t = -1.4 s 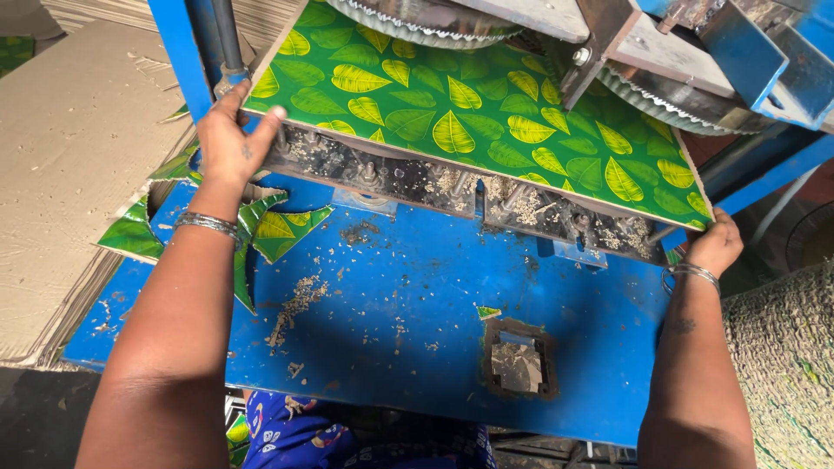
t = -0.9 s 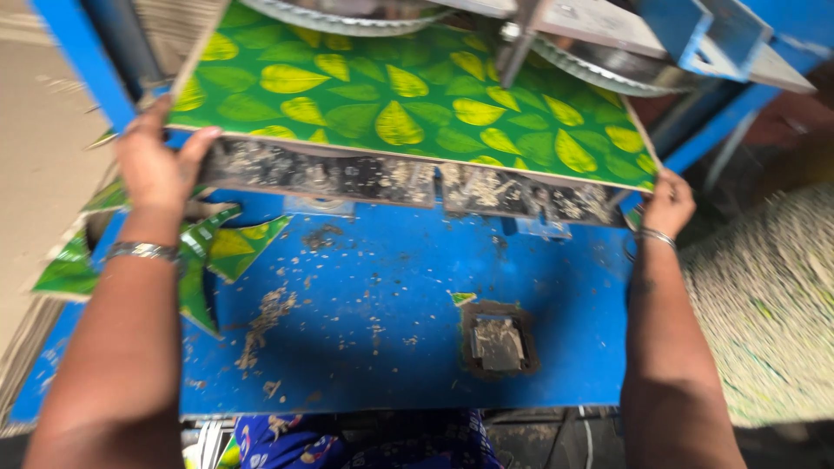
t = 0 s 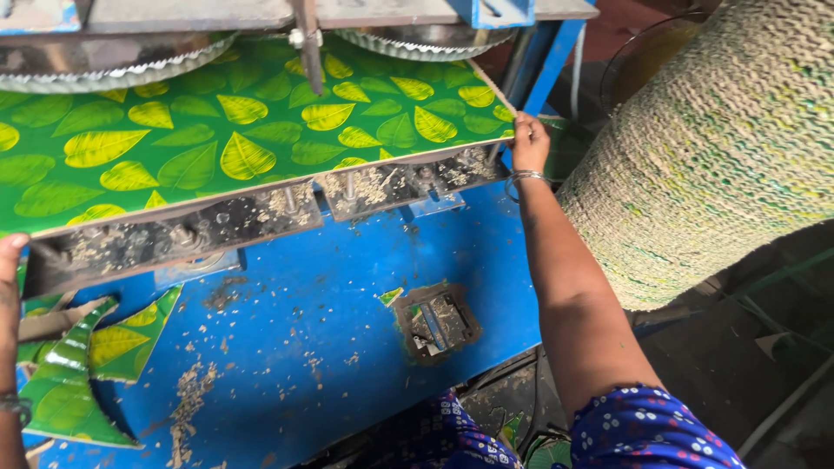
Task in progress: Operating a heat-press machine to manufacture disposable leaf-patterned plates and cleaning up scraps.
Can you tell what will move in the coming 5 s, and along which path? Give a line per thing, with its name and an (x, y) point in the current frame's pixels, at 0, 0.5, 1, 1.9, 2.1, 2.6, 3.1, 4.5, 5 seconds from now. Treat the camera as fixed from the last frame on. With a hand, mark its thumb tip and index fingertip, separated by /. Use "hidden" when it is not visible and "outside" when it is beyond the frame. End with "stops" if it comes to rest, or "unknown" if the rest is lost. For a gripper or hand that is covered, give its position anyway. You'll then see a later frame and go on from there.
green leaf-patterned sheet: (254, 130) (259, 121) (236, 109) (258, 57) hidden hidden hidden hidden hidden
bunch of green leaf-patterned scraps: (78, 358) (78, 358) (78, 358) (156, 329) (148, 298) (146, 291) (178, 249) hidden hidden
right hand: (521, 115)/(515, 113) (532, 100)/(519, 98) (526, 78)/(515, 77) (244, 390)/(203, 340) (195, 378)/(157, 324) (60, 395)/(49, 319) (199, 251)/(191, 247) (217, 371)/(199, 349) (217, 369)/(201, 347)

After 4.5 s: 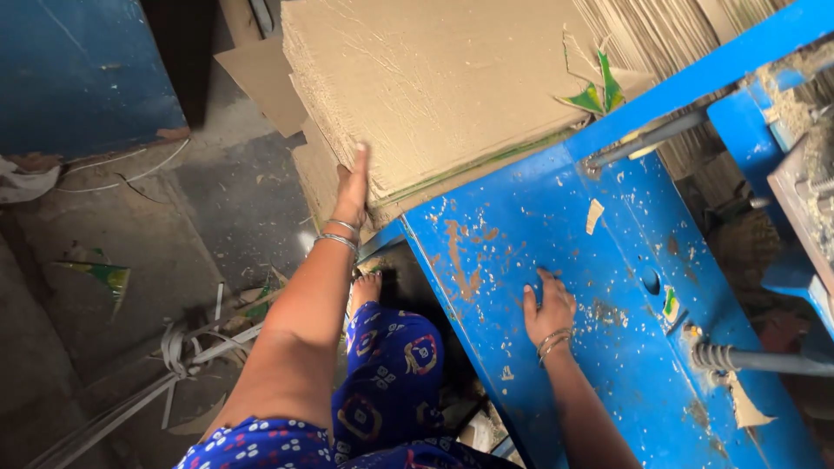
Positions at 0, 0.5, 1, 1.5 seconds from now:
left hand: (362, 149)/(340, 164) (374, 163)/(334, 158) (331, 172)/(314, 173) (359, 208)/(355, 215)

